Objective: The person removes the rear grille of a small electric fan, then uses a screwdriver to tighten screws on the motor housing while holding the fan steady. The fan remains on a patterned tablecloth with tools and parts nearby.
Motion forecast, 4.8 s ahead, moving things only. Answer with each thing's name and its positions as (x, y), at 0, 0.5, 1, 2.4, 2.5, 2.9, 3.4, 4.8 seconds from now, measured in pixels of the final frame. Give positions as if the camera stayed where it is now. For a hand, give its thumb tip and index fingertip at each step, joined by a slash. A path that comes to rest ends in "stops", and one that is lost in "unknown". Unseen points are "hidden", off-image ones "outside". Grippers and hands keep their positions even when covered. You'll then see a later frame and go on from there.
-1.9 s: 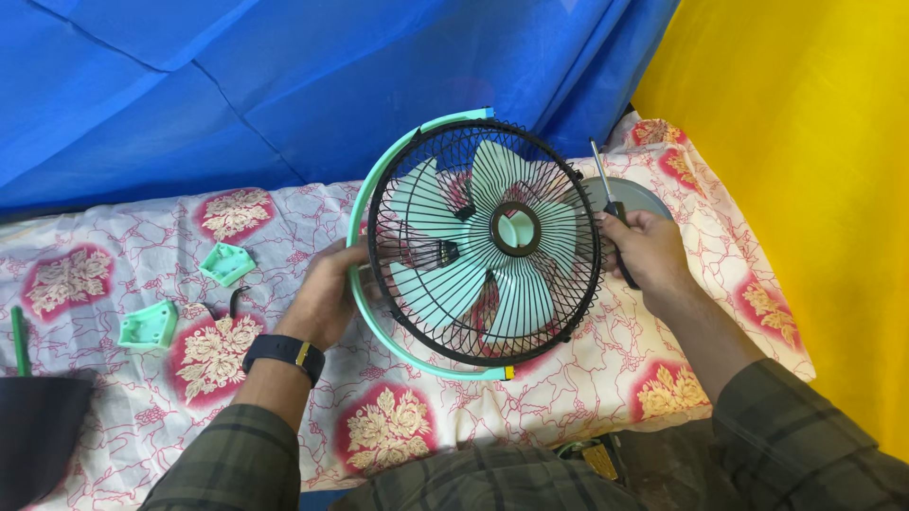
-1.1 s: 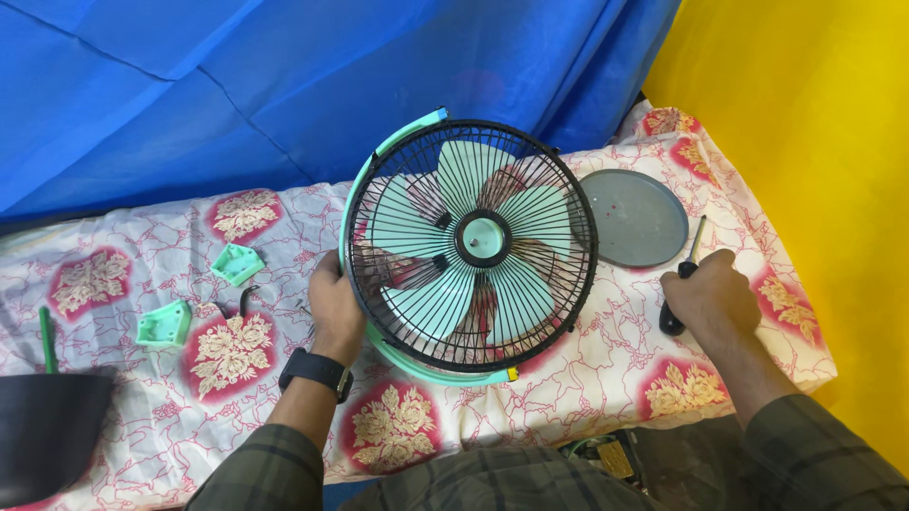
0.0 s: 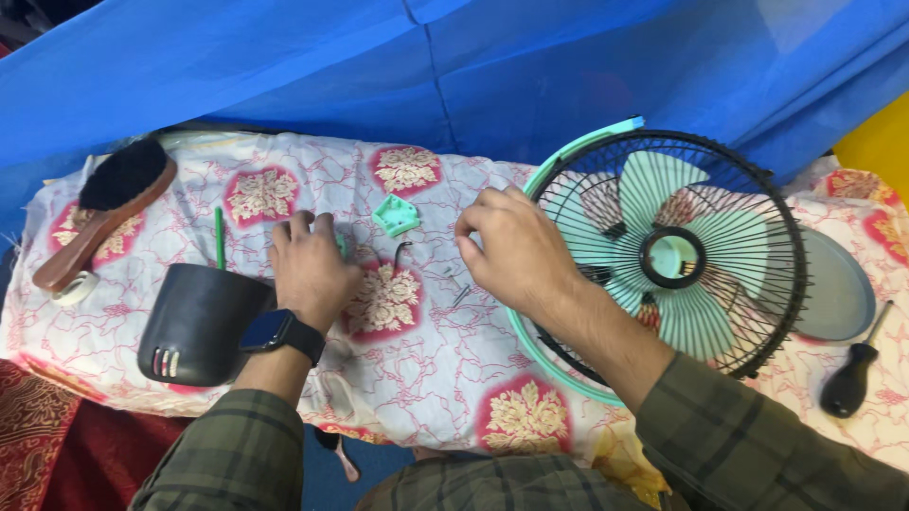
small fan with black grille and mint blades: (660, 261) (660, 261) (660, 261) (661, 240) (690, 205) (692, 222) (640, 256) (615, 291)
curved metal bracket: (399, 257) (436, 238) (486, 212) hidden hidden (813, 178) (770, 200) (743, 210)
mint plastic cover piece: (341, 246) (355, 226) (324, 233) (358, 254) stops
left hand: (351, 263)/(329, 222) (358, 245)/(337, 215) (398, 222)/(379, 192) (562, 179)/(546, 199) (563, 150)/(554, 155) (524, 133)/(586, 175) (493, 188)/(551, 192) (494, 227)/(485, 221)
right hand: (464, 241)/(466, 239) (396, 265)/(394, 249) (483, 173)/(479, 187) (764, 238)/(713, 238) (810, 215)/(752, 207) (812, 192)/(774, 179) (759, 227)/(730, 228) (724, 238)/(706, 257)

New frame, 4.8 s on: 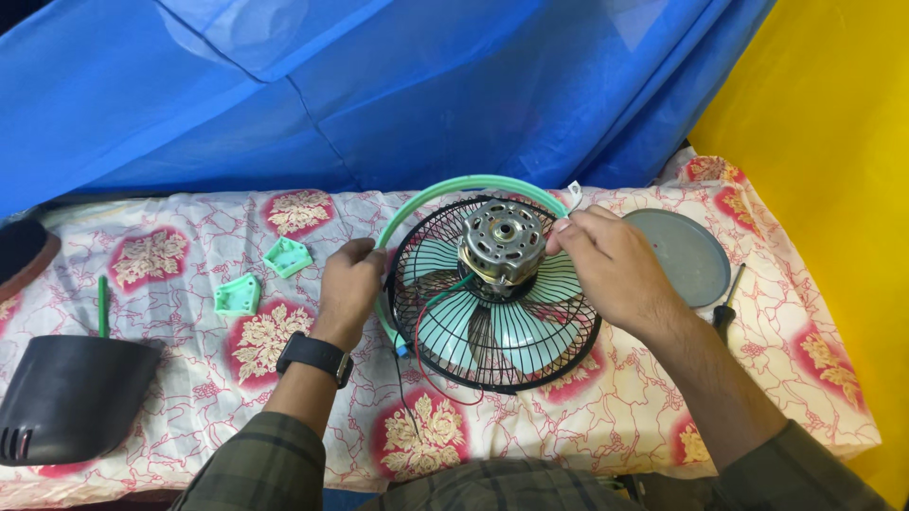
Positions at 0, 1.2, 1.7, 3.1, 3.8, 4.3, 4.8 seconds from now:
curved metal bracket: (574, 197) (514, 214) (523, 210) (508, 222) (505, 215) (557, 176) (557, 205)
left hand: (380, 247)/(376, 243) (479, 213)/(483, 202) (500, 198)/(505, 202) (474, 228)/(485, 210) (466, 230)/(484, 210) (467, 231)/(475, 200) (468, 230)/(473, 209)
right hand: (562, 224)/(558, 243) (539, 230)/(527, 227) (542, 223)/(536, 194) (524, 232)/(506, 212) (530, 243)/(499, 201) (565, 197)/(549, 169) (553, 227)/(554, 200)

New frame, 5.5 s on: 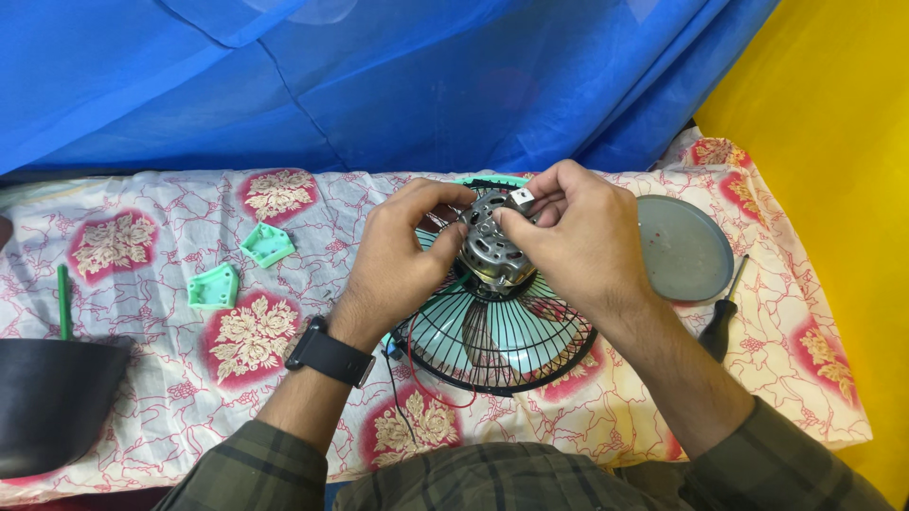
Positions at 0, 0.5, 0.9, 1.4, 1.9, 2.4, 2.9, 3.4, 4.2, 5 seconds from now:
curved metal bracket: (517, 200) (507, 205) (513, 208) (513, 205) (538, 182) (514, 193) (508, 198) (511, 203) (508, 206) (489, 193)
left hand: (461, 231)/(469, 200) (468, 229)/(471, 222) (470, 234)/(472, 224) (472, 230)/(472, 222) (467, 224)/(466, 204) (469, 225)/(468, 204) (470, 223)/(470, 203) (466, 225)/(483, 208) (468, 223)/(480, 206) (304, 253)/(311, 245)
right hand: (503, 214)/(531, 198) (493, 221)/(528, 204) (530, 252)/(557, 205) (490, 233)/(527, 199) (544, 204)/(524, 176) (529, 205)/(509, 193) (524, 211)/(500, 194) (535, 216)/(496, 201) (517, 232)/(492, 202) (385, 258)/(373, 250)

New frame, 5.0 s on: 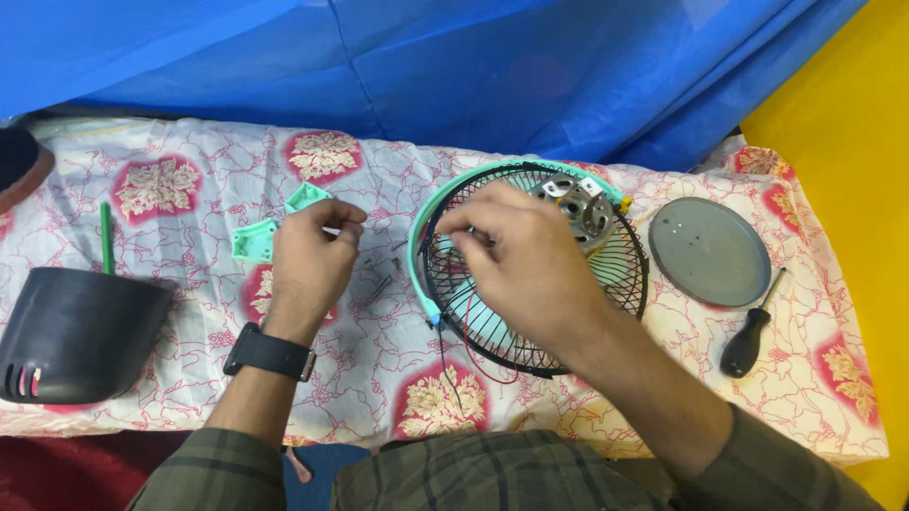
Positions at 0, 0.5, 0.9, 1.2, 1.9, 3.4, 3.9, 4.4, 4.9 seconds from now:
curved metal bracket: (571, 190) (571, 190) (571, 190) (571, 190) (571, 190) (624, 172) (649, 158) (627, 174) (588, 197)
long metal screw: (381, 285) (370, 268) (363, 256) (357, 247) (527, 242) hidden hidden (694, 156) (641, 141)
left hand: (356, 225)/(362, 218) (385, 285)/(376, 283) (381, 281)/(368, 275) (385, 263)/(368, 262) (387, 295)/(387, 287) (545, 175)/(551, 189) (563, 154)/(569, 163) (584, 174)/(592, 161) (545, 232)/(554, 202)
right hand: (457, 239)/(445, 230) (387, 288)/(390, 281) (373, 278)/(385, 266) (370, 250)/(376, 253) (532, 227)/(528, 222) (611, 189)/(623, 189) (648, 166)/(645, 154) (631, 186)/(618, 166) (597, 199)/(581, 182)

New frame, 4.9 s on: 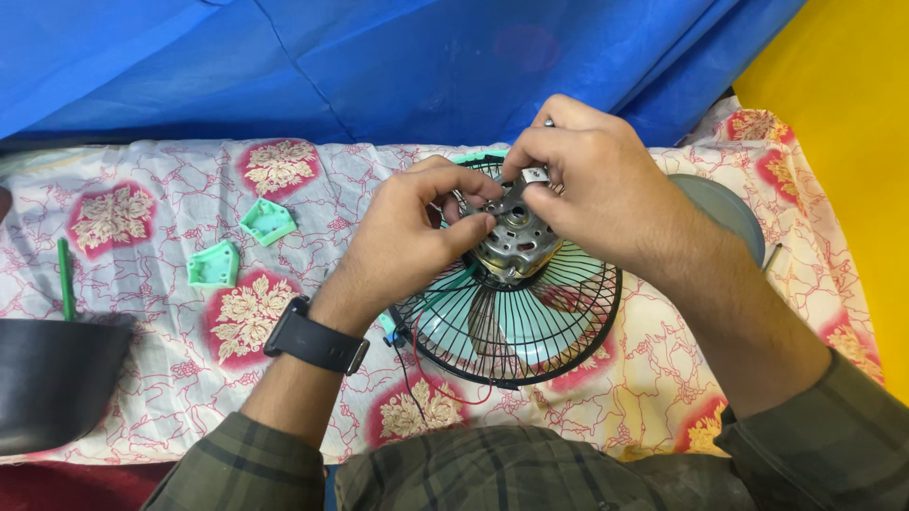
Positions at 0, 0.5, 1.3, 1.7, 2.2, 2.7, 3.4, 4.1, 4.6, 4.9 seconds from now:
long metal screw: (548, 125) (554, 148) (563, 182) (589, 169) (552, 191) (549, 191) (563, 167) (551, 178) (542, 189) (541, 192)
left hand: (484, 226)/(494, 194) (477, 212)/(478, 199) (480, 210)/(478, 206) (480, 212)/(484, 191) (478, 211)/(477, 193) (505, 220)/(504, 176) (519, 211)/(505, 185) (518, 217)/(515, 186) stops
right hand: (534, 187)/(515, 170) (524, 202)/(504, 183) (550, 207)/(530, 178) (580, 181)/(576, 139) (554, 203)/(544, 185) (551, 204)/(543, 192) (569, 175)/(557, 158) (556, 182)/(541, 162) (558, 188)/(545, 171) (561, 191)/(546, 172)

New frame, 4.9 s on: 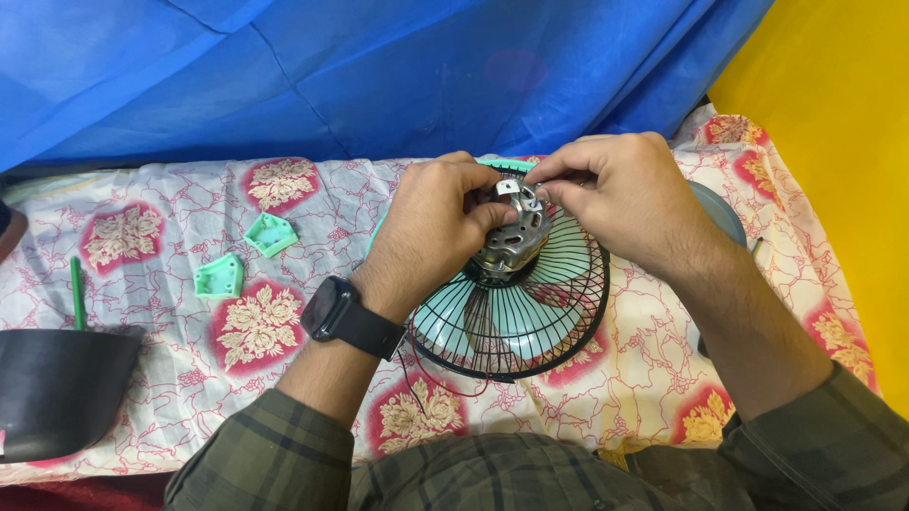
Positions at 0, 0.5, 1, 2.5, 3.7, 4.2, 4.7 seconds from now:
small fan with black grille and mint blades: (501, 278) (500, 280) (499, 283) (497, 279) (487, 286) (481, 288) (480, 288)
black-handled screwdriver: (754, 248) (754, 248) (754, 248) (724, 301) (766, 88) (655, 31) (642, 24)
curved metal bracket: (510, 190) (507, 187) (506, 188) (500, 188) (493, 193) stops
left hand: (511, 218)/(504, 191) (508, 216)/(499, 192) (509, 216)/(497, 192) (507, 214)/(493, 188) (529, 208)/(514, 193) (519, 206)/(507, 196) (519, 206)/(507, 193)
right hand: (550, 190)/(535, 172) (537, 191)/(546, 178) (529, 201)/(543, 182) (715, 347)/(700, 330) (765, 50)/(862, 7) (617, 51)/outside (597, 50)/outside

